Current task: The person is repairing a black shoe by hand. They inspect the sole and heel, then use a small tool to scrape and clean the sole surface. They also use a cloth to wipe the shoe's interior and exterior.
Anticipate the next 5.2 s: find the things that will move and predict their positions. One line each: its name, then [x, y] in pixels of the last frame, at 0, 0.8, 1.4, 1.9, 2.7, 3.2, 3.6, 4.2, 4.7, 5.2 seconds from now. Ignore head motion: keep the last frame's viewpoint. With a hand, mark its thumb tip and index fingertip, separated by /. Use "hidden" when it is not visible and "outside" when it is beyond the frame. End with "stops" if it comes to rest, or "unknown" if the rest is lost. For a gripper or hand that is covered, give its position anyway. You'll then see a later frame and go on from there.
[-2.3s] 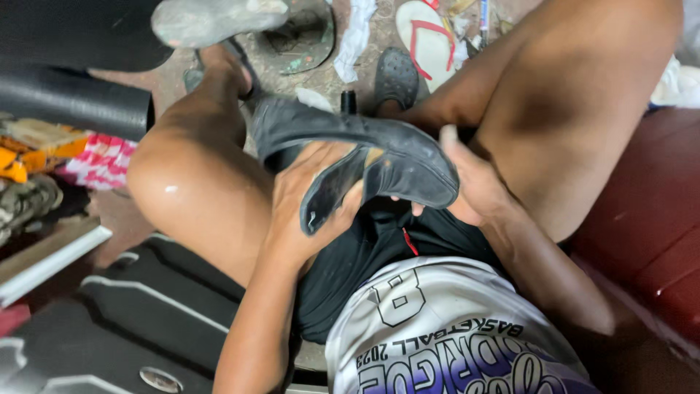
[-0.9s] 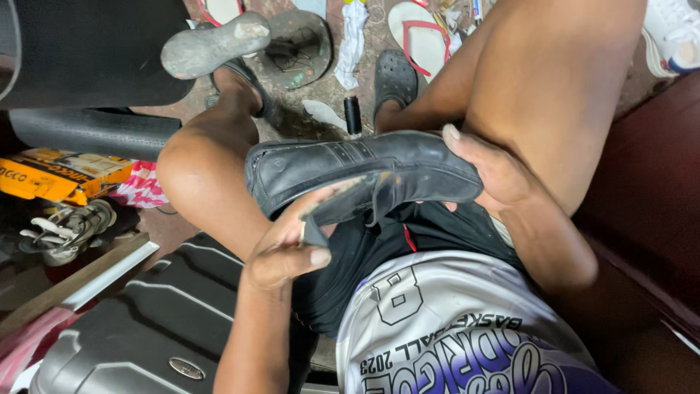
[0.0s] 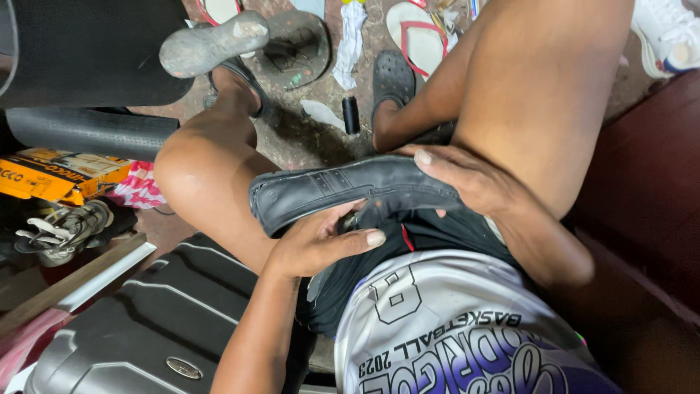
black leather shoe: [355, 190] [353, 190] [351, 193] [353, 193] [345, 190] [351, 192] [352, 203] [346, 228] [339, 218] [350, 215]
worn black and tan insole: [318, 282] [320, 280] [315, 275] [317, 268] [322, 261] [354, 215] [351, 226] [340, 261] [339, 269] [319, 301]
left hand: [377, 238]/[391, 199] [405, 231]/[409, 199] [412, 237]/[426, 201] [410, 234]/[426, 206] [412, 228]/[421, 196] [348, 229]/[349, 214] [349, 236]/[344, 218] [352, 274]/[345, 258] [347, 267]/[344, 245] [410, 267]/[414, 211]
right hand: [421, 155]/[386, 162] [419, 159]/[387, 163] [419, 156]/[388, 161] [420, 162]/[393, 166] [417, 169]/[390, 162] [416, 166]/[394, 170] [411, 182]/[389, 176] [408, 241]/[393, 216] [405, 230]/[378, 187] [414, 225]/[383, 185]

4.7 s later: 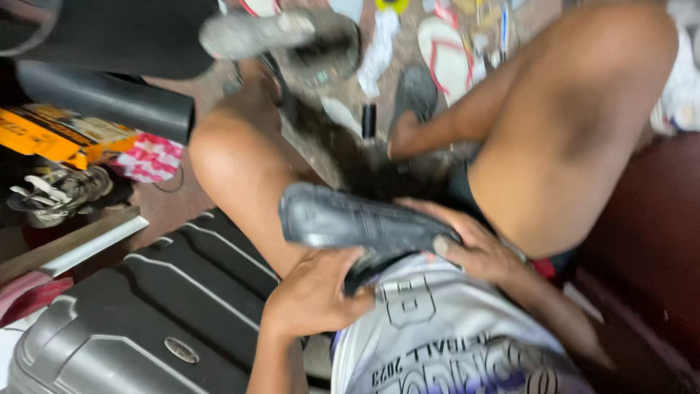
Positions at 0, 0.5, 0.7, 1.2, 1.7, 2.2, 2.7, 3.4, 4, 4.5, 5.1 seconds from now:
black leather shoe: [366, 223] [381, 222] [381, 222] [379, 225] [377, 220] [372, 219] [377, 212] [370, 214] [378, 215] [377, 211] [375, 208]
worn black and tan insole: [361, 274] [343, 302] [351, 299] [348, 294] [345, 289] [347, 283] [350, 277] [360, 299] [345, 292] [337, 274] [349, 283]
left hand: [370, 273]/[367, 251] [438, 282]/[444, 229] [431, 279]/[439, 229] [437, 268]/[437, 235] [424, 269]/[435, 232] [420, 252]/[421, 232] [418, 246]/[429, 225] [418, 243]/[422, 225] [424, 259]/[435, 236] [425, 258]/[442, 241] [439, 254]/[446, 230]
right hand: [432, 245]/[406, 199] [444, 242]/[412, 199] [443, 238]/[413, 197] [440, 234]/[414, 199] [431, 230]/[413, 200] [427, 228]/[407, 198] [429, 223]/[410, 196] [429, 218]/[407, 197] [437, 207]/[410, 203] stops

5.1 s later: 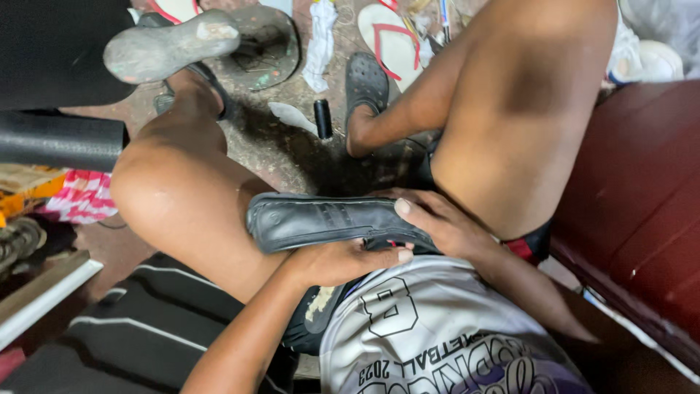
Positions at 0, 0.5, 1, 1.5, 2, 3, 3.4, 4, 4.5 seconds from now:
black leather shoe: [337, 221] [337, 220] [344, 221] [384, 184] [488, 86] [512, 84] [505, 81] [570, 178] [409, 185]
worn black and tan insole: [319, 305] [302, 305] [344, 248] [245, 270] [343, 211] [329, 156] [332, 153] hidden hidden
left hand: [406, 260]/[410, 233] [377, 256]/[391, 227] [328, 263]/[327, 254] [210, 298]/[209, 273] [297, 237]/[291, 222] [296, 167]/[301, 162] [303, 161]/[306, 158] [355, 181]/[348, 159] [332, 187]/[334, 174]
right hand: [400, 208]/[379, 202] [397, 215]/[381, 202] [400, 219]/[381, 214] [454, 178]/[408, 202] [589, 124]/[475, 127] [597, 113]/[481, 114] [586, 103]/[473, 108] [512, 161]/[459, 212] [518, 147]/[428, 144]

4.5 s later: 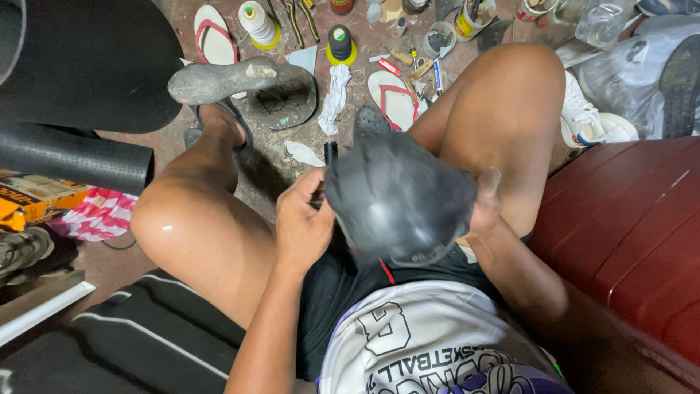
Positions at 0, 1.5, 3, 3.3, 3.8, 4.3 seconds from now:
black leather shoe: [399, 197] [358, 181] [229, 66] [200, 80] [221, 82] [216, 89]
left hand: [335, 187]/[337, 176] [229, 194]/[299, 163] [193, 96]/[138, 42] [173, 85]/[126, 44] [191, 65]/[158, 33] [182, 81]/[151, 50]
right hand: [487, 164]/[415, 165] [435, 202]/[422, 150] [425, 127]/[430, 119] [426, 118]/[429, 115] [408, 96]/[412, 89] [405, 90]/[410, 87]

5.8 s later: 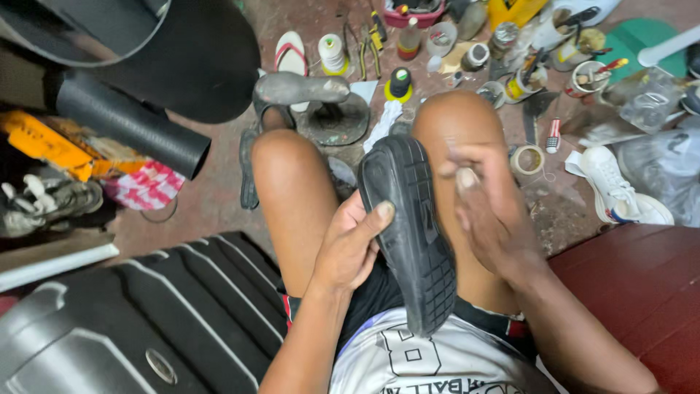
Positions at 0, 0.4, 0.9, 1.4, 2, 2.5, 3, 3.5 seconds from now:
black leather shoe: [408, 232] [392, 229] [380, 219] [378, 225] [377, 222] [379, 215] [380, 224] [383, 224]
small thin metal tool: hidden [408, 236] [402, 225] [399, 233] [405, 222] [408, 220] [406, 223] [411, 234]
left hand: [390, 211]/[402, 188] [367, 219]/[384, 186] [377, 222]/[381, 198] [379, 244]/[376, 217] [388, 239]/[382, 226] [375, 234]/[381, 224] [389, 241]/[392, 226] [384, 241]/[389, 231]
right hand: [455, 183]/[449, 165] [439, 252]/[420, 228] [438, 246]/[416, 222] [435, 245]/[412, 226] [439, 228]/[415, 214] [441, 224]/[416, 216] [444, 228]/[414, 217] [449, 244]/[431, 230]

